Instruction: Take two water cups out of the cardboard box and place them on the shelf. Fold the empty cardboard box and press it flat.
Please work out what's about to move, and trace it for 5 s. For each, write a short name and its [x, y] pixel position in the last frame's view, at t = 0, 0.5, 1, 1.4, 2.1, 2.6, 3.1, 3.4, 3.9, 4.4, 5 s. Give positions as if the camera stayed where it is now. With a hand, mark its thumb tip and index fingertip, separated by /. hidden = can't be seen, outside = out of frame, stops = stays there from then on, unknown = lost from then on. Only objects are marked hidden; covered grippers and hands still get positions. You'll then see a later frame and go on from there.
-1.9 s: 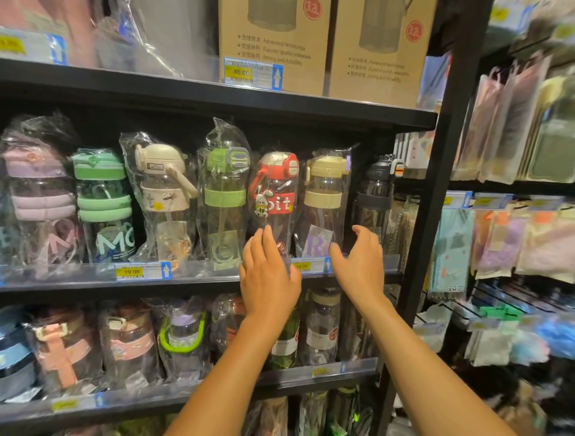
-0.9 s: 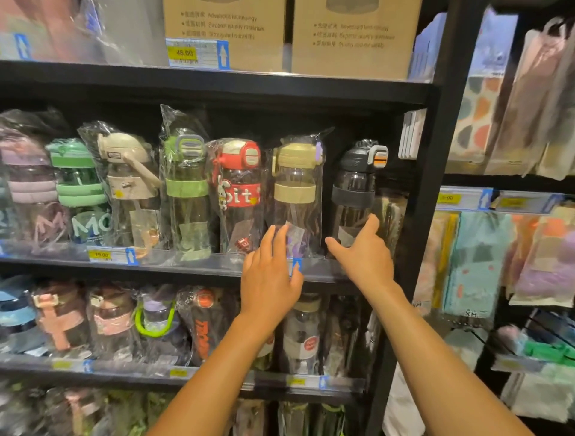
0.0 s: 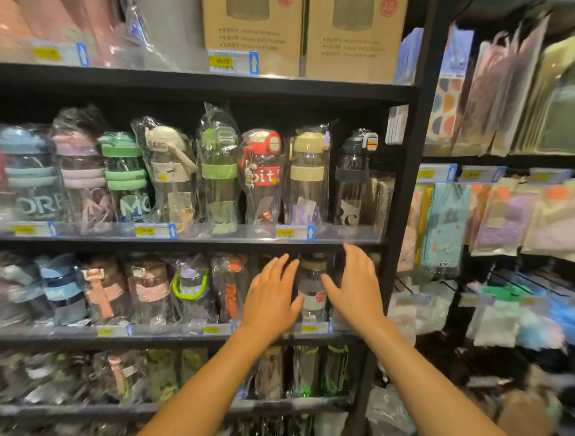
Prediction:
left hand: [303, 292]/[294, 257] outside/[321, 423] outside outside outside outside outside outside outside outside outside
right hand: [324, 273]/[348, 244] outside/[376, 431] outside outside outside outside outside outside outside outside outside

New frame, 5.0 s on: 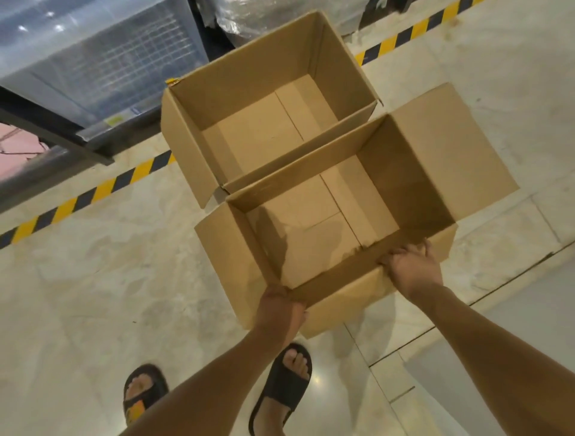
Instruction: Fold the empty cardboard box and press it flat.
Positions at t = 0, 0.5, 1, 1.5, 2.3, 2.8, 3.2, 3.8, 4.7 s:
brown cardboard box with orange print: [337, 216] [264, 273] [141, 313] [72, 294] [72, 263] [52, 281] [39, 285] [61, 261] [53, 264]
right hand: [391, 279]/[379, 264] [361, 310]/[353, 311] [212, 360]/[212, 357] [119, 337]/[126, 330] [103, 325]/[142, 272] [28, 295]/[75, 266] outside/[45, 254] [26, 247]/[75, 225] [26, 261]/[87, 230]

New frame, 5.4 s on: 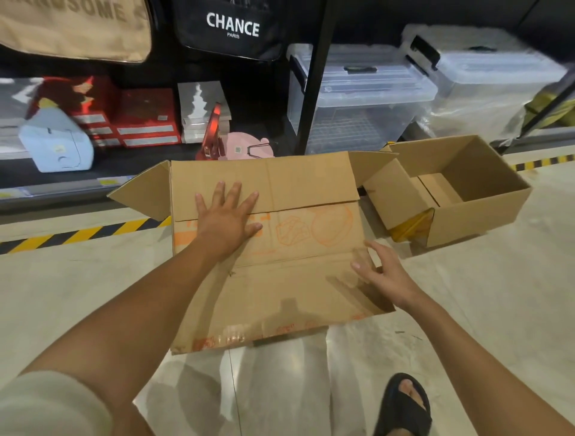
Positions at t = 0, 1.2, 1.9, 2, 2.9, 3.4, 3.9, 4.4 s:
brown cardboard box with orange print: [274, 243] [269, 222] [266, 236] [264, 249] [258, 267] [256, 269] [262, 305] [263, 290]
left hand: [260, 222]/[253, 191] [256, 199]/[250, 172] [190, 220]/[177, 214] [186, 225]/[175, 224] [166, 217]/[150, 202] [170, 225]/[151, 198] [177, 215]/[164, 212] [194, 253]/[179, 225]
right hand: [352, 258]/[362, 241] [340, 205]/[356, 186] [331, 218]/[348, 194] [329, 220]/[346, 198] [330, 264]/[342, 211] [332, 234]/[343, 200] [334, 228]/[338, 220] [313, 230]/[328, 212]

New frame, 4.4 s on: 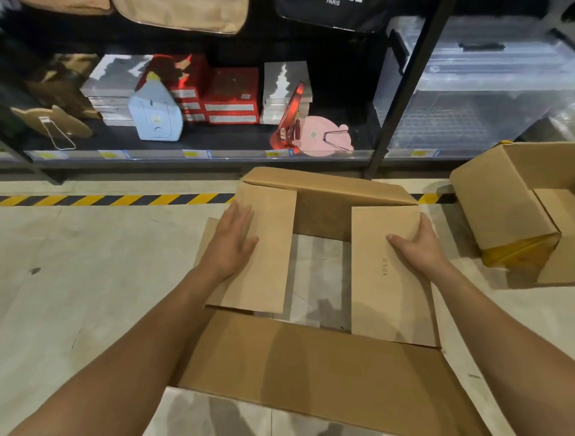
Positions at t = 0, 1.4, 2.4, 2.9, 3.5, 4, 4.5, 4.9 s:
brown cardboard box with orange print: [319, 288] [328, 269] [314, 285] [318, 277] [325, 268] stops
left hand: [255, 234]/[246, 204] [301, 284]/[276, 240] [142, 258]/[138, 235] [269, 307]/[229, 259] [270, 314]/[221, 257] [270, 316]/[221, 257] [268, 315]/[221, 258] [265, 317]/[223, 258]
right hand: [388, 233]/[409, 215] [364, 302]/[377, 255] [370, 313]/[375, 266] [371, 313]/[375, 267] [333, 300]/[335, 273] [291, 294]/[307, 278] [382, 279]/[405, 231] [399, 314]/[434, 253]

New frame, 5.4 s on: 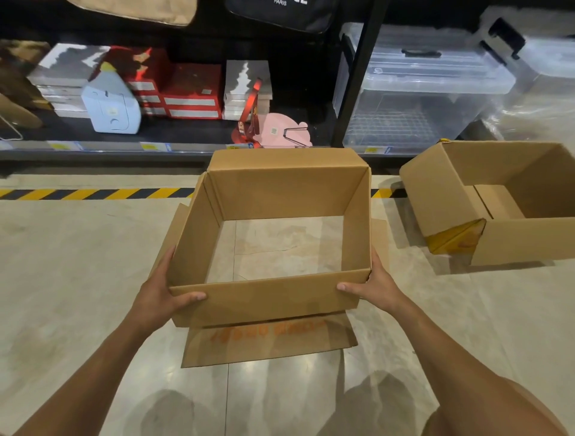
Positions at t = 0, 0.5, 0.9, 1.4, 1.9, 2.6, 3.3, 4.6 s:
brown cardboard box with orange print: [277, 247] [275, 252] [285, 263] [272, 285] [259, 287] [258, 283] [241, 302] [252, 298]
left hand: [208, 294]/[179, 243] [191, 302]/[179, 266] [171, 245]/[171, 236] [140, 216]/[141, 226] [132, 253]/[144, 248] [136, 219]/[135, 218] [117, 251]/[103, 244] [200, 320]/[176, 277]
right hand: [336, 287]/[360, 243] [341, 306]/[364, 253] [367, 264]/[390, 235] [361, 215]/[376, 225] [381, 201]/[394, 201] [338, 224]/[374, 201] [288, 290]/[319, 254] [305, 326]/[307, 281]

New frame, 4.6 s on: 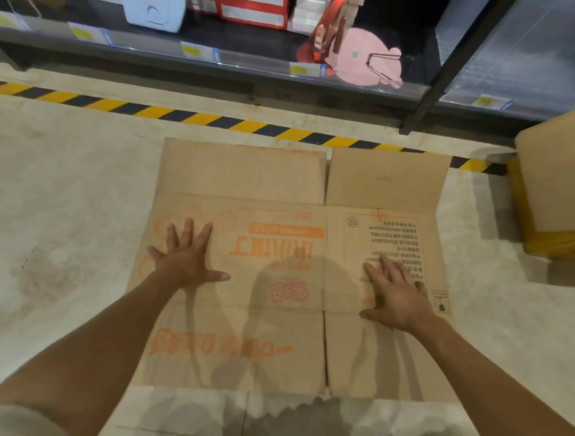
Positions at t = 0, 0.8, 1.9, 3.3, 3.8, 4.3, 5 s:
brown cardboard box with orange print: [296, 265] [229, 228] [254, 207] stops
yellow printed cardboard cake box: [550, 189] [550, 189] [550, 189] [483, 238] [452, 224] [445, 220] [443, 218]
left hand: [233, 279]/[209, 223] [214, 285]/[194, 230] [343, 246]/[356, 204] [474, 288]/[474, 223] [430, 275]/[423, 223] [435, 289]/[401, 230] [450, 142]/[422, 167]
right hand: [358, 313]/[369, 259] [296, 298]/[315, 239] [480, 251]/[494, 213] [530, 312]/[535, 250] outside outside outside

